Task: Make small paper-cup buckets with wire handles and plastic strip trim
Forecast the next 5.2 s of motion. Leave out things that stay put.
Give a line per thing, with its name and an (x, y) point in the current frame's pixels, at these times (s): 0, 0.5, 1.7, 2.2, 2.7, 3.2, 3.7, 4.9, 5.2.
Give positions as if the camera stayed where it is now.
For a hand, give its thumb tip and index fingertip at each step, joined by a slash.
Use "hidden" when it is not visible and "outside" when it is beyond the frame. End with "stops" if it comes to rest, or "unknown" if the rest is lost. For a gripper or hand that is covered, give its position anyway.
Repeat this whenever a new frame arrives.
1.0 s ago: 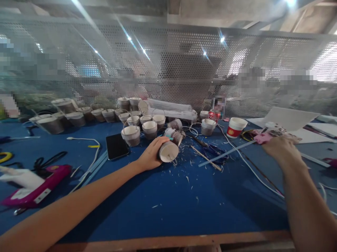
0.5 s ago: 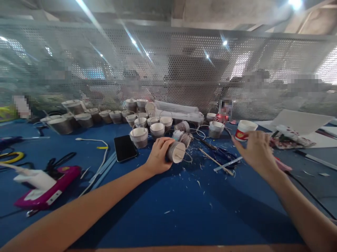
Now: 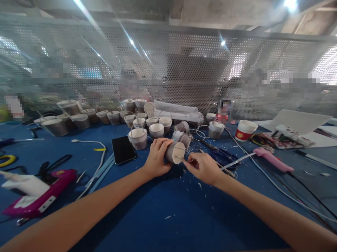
left hand: (170, 160)/(175, 142) (174, 164)/(179, 145) (173, 163)/(179, 145) (173, 163)/(179, 146) (173, 163)/(179, 145) (173, 162)/(179, 146) (173, 162)/(180, 146) (175, 162)/(178, 144) (176, 162)/(174, 143)
right hand: (185, 163)/(193, 168) (190, 162)/(194, 175) (189, 163)/(195, 176) (191, 162)/(195, 175) (190, 163)/(195, 176) (191, 163)/(196, 175) (191, 163)/(196, 175) (189, 161)/(194, 169) (194, 159)/(195, 156)

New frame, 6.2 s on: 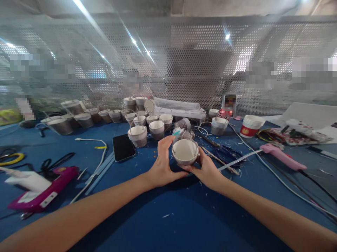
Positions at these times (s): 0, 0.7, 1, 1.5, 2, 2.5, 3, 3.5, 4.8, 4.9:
twine-wrapped paper cup bucket: (185, 153) (184, 154) (180, 152) (182, 149) (174, 145) (177, 147) (176, 148) (175, 150) stops
left hand: (188, 174)/(175, 138) (188, 174)/(177, 138) (186, 169)/(174, 138) (182, 168)/(174, 134) (181, 157)/(169, 136) (180, 162)/(171, 135) (178, 157)/(172, 137) (172, 152)/(171, 139) (176, 156)/(171, 139) (177, 158)/(172, 139)
right hand: (183, 166)/(185, 147) (183, 167)/(186, 148) (182, 168)/(188, 145) (185, 164)/(185, 146) (185, 160)/(189, 154) (187, 164)/(185, 157) (197, 163)/(197, 150) (188, 169)/(192, 169) (199, 165)/(195, 169) (202, 160)/(196, 166)

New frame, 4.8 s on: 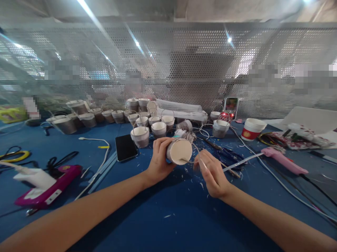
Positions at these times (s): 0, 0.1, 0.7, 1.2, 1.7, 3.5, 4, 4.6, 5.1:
twine-wrapped paper cup bucket: (180, 152) (180, 151) (178, 149) (177, 147) (183, 150) (216, 109) (207, 109) (201, 118) (224, 132)
left hand: (178, 157)/(174, 140) (179, 159)/(175, 140) (181, 162)/(171, 142) (181, 159)/(171, 140) (181, 164)/(182, 138) (206, 107)/(210, 109) (191, 108)/(195, 109) (194, 119)/(194, 115) (214, 135)/(217, 131)
right hand: (201, 167)/(197, 170) (204, 161)/(198, 168) (197, 151)/(199, 156) (195, 153)/(200, 149) (192, 160)/(195, 154) (202, 144)/(210, 138) (211, 138)/(205, 148) (199, 151)/(200, 160) (192, 159)/(192, 165)

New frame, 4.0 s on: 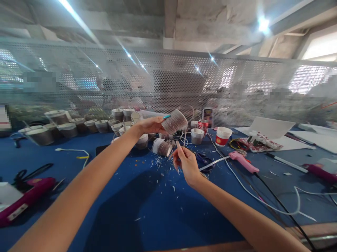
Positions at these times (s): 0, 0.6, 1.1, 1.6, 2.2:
twine-wrapped paper cup bucket: (175, 122) (174, 129) (195, 141) (192, 143) (191, 143)
left hand: (164, 121)/(169, 121) (170, 130)/(172, 126) (190, 143)/(193, 139) (185, 143)/(195, 139) (166, 143)/(177, 139)
right hand: (178, 146)/(175, 155) (170, 158)/(172, 166) (165, 165)/(166, 171) (163, 167)/(165, 172) (169, 164)/(169, 161)

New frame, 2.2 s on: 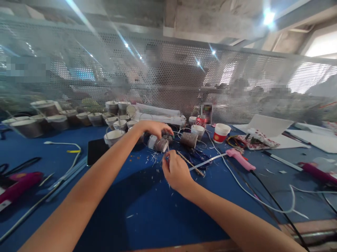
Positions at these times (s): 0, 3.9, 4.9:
black smartphone: (96, 150) (149, 120) (148, 120)
right hand: (165, 160)/(165, 157) (146, 125)/(150, 123) (152, 120)/(144, 129)

